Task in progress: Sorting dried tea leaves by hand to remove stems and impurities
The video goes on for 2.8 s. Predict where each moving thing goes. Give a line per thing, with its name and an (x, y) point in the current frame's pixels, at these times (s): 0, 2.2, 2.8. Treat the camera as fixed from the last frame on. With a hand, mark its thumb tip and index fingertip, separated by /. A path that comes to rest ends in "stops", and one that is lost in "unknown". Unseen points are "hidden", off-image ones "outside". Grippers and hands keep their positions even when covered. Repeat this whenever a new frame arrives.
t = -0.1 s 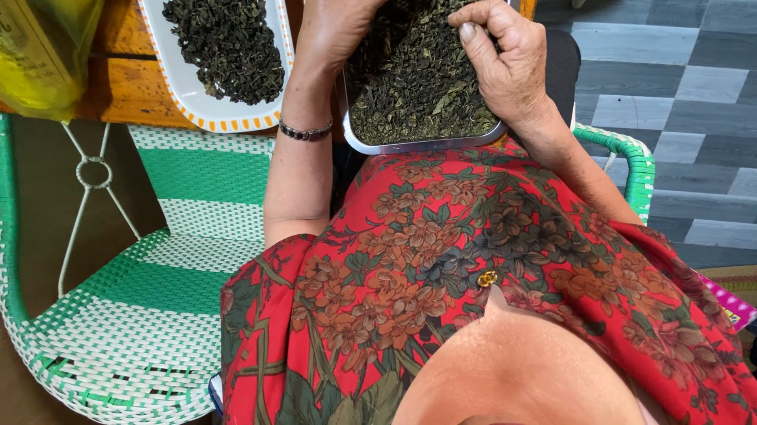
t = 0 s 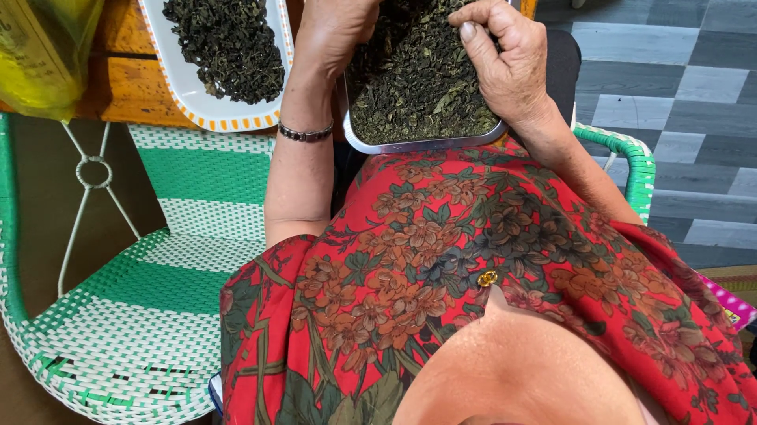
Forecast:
left hand: outside (365, 27)/(361, 29) (366, 14)/(377, 27)
right hand: (466, 23)/(455, 19) (462, 39)/(455, 32) (438, 46)/(446, 47)

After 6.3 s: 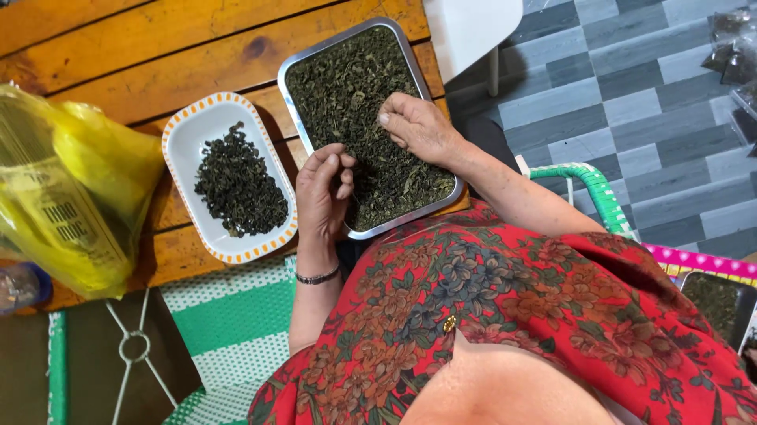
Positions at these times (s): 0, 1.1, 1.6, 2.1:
white dish with orange-striped rim: (231, 177) hidden hidden (251, 206)

